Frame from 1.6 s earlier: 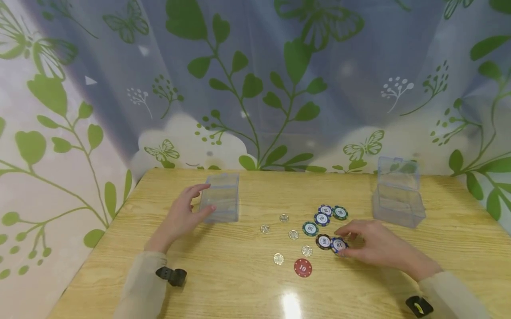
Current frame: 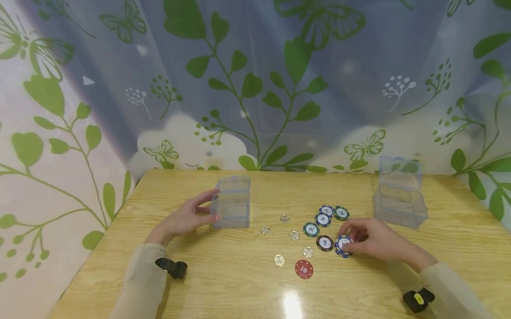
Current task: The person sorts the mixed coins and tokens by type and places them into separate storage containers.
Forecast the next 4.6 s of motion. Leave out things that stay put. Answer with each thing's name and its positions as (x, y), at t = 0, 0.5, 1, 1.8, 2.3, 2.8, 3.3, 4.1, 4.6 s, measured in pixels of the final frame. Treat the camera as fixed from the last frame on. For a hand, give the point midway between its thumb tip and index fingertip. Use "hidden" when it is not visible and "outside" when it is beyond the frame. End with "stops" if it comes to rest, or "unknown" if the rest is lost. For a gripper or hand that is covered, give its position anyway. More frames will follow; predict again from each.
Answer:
blue and white poker chip: (344, 245) (344, 245) (344, 245) (344, 245) (344, 241) (334, 231) (310, 218) (277, 212) (261, 209)
right hand: (336, 239) (338, 237) (338, 237) (336, 243) (337, 241) (328, 229) (306, 218) (274, 213) (260, 209)

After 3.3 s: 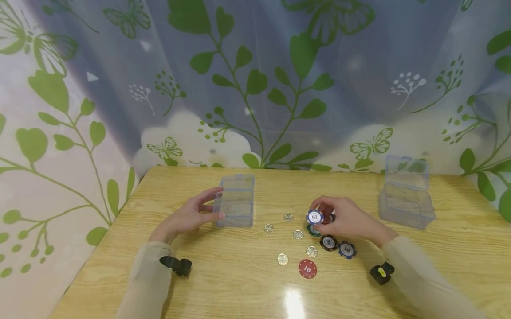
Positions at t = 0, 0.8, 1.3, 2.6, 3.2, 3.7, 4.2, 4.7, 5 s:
blue and white poker chip: (315, 217) (280, 211) (265, 207) (231, 216) stops
right hand: (310, 218) (278, 212) (263, 208) (244, 203) (252, 202) (269, 206) (288, 227) (300, 246) (302, 258)

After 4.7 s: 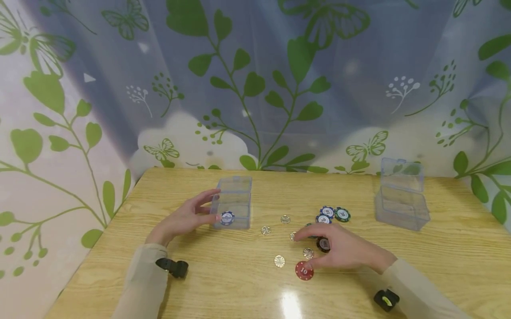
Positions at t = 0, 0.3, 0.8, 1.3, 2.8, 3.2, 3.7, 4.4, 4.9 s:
red poker chip: (304, 270) (304, 270) (304, 270) (303, 267) (302, 242) (300, 229) (289, 220) (272, 209) (259, 204)
right hand: (297, 247) (299, 259) (298, 265) (299, 265) (298, 238) (298, 226) (286, 218) (271, 206) (258, 200)

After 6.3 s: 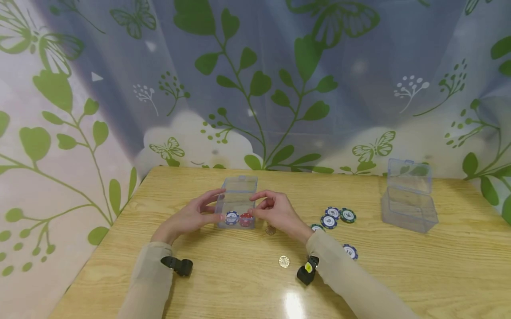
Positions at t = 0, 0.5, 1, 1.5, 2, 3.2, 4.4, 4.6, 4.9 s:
right hand: (251, 203) (257, 204) (272, 207) (294, 208) (316, 206) (340, 214) stops

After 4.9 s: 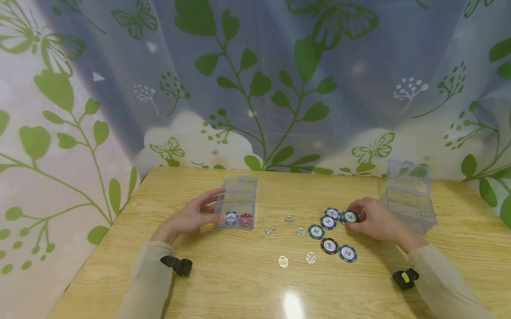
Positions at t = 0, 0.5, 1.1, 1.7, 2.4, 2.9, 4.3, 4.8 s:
green and white poker chip: (350, 216) (349, 215) (350, 217) (349, 220) (348, 219) (346, 218) (317, 206) (294, 202)
right hand: (341, 215) (341, 214) (342, 216) (342, 218) (342, 216) (342, 212) (317, 201) (297, 197)

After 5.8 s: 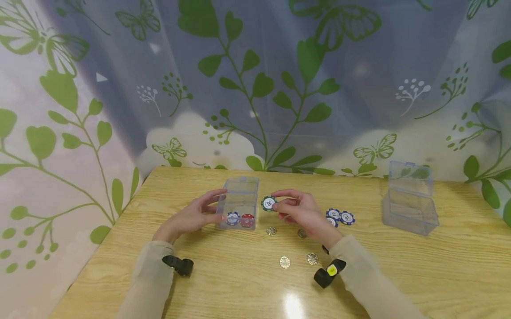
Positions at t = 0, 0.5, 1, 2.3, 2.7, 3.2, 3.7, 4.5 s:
green and white poker chip: (269, 203) (255, 208) (253, 212) stops
right hand: (272, 199) (259, 203) (252, 206) (313, 213) (324, 216) (326, 219) stops

